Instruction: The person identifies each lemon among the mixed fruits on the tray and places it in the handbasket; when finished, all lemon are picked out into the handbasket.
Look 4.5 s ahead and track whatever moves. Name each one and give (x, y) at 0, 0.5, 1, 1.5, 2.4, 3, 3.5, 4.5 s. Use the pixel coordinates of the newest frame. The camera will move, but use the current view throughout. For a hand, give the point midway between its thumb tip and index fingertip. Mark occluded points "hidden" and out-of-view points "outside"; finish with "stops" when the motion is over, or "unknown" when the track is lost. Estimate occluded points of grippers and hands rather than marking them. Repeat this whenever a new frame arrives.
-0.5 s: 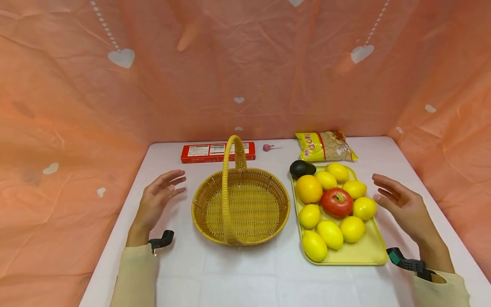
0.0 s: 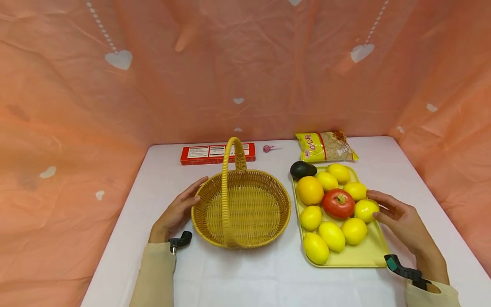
yellow lemon: (366, 210) (368, 218) (359, 199) (266, 180) (213, 200) (227, 224) stops
right hand: (366, 203) (367, 216) (362, 200) (269, 178) (210, 197) (245, 189) (326, 194) (362, 228)

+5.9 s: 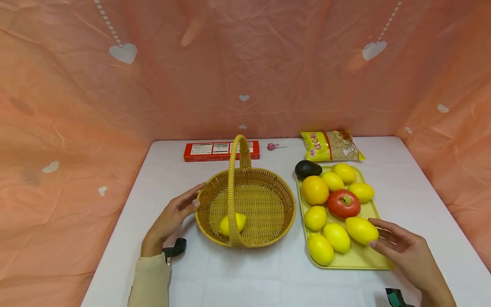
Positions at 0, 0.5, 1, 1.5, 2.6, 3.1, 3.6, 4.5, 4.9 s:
yellow lemon: (361, 230) (315, 202) (238, 185) (216, 191) (217, 208) stops
yellow lemon: (361, 192) (361, 192) (361, 192) (361, 192) (361, 192) (361, 192) (361, 192) (365, 183) (309, 169)
right hand: (366, 230) (321, 202) (242, 183) (218, 188) (255, 187) (348, 178) (370, 184) (367, 183) (313, 170)

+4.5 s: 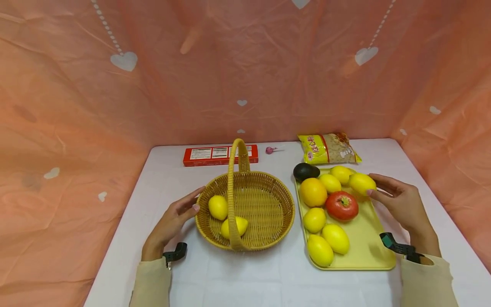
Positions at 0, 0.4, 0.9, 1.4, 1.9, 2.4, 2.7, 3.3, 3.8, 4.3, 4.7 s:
yellow lemon: (362, 183) (307, 171) (227, 173) (219, 187) (228, 190) (230, 195) stops
yellow lemon: (341, 175) (341, 175) (341, 175) (341, 175) (341, 175) (341, 175) (341, 175) (341, 175) (341, 175) (349, 170) (328, 170)
right hand: (364, 184) (311, 171) (232, 171) (218, 185) (227, 186) (282, 180) (330, 172) (352, 167) (344, 172) (350, 167) (330, 169)

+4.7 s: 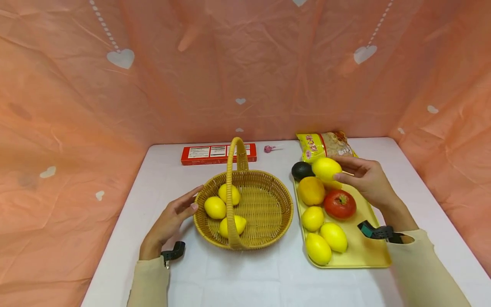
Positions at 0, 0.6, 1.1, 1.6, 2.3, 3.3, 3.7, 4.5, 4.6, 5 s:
yellow lemon: (327, 169) (240, 190) (236, 207) (244, 216) stops
yellow lemon: (334, 237) (334, 237) (334, 237) (334, 237) (334, 237) (337, 233) (333, 221) (236, 193) (225, 197) (224, 214)
right hand: (329, 168) (240, 187) (231, 204) (257, 195) (332, 222) (336, 232) (334, 220) (233, 190) (226, 194) (221, 211)

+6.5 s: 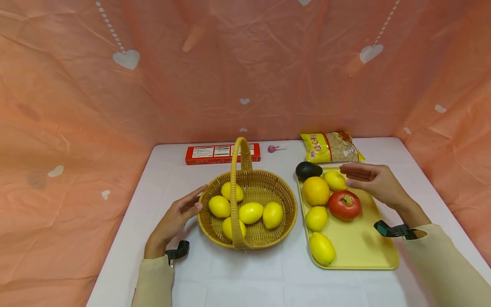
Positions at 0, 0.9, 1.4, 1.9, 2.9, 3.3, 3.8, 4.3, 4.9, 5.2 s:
yellow lemon: (335, 181) (337, 178) (321, 173) (258, 183) (245, 206) stops
right hand: (340, 175) (337, 175) (323, 171) (258, 180) (238, 205) (244, 199) (295, 205) (331, 236) (317, 249) (322, 249)

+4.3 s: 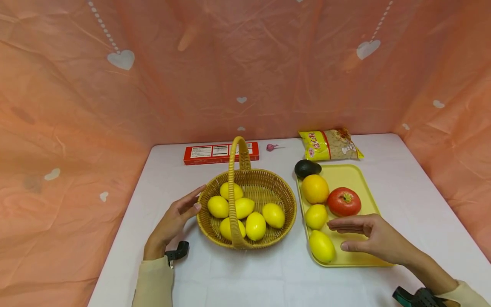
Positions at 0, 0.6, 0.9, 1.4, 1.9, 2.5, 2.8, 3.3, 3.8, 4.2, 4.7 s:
yellow lemon: (322, 246) (324, 248) (326, 247) (322, 224) (257, 202) (221, 200) (229, 205) (239, 207) stops
right hand: (331, 234) (317, 247) (322, 247) (320, 224) (253, 202) (218, 199) (226, 205) (239, 201) (280, 204) (326, 216) (326, 221)

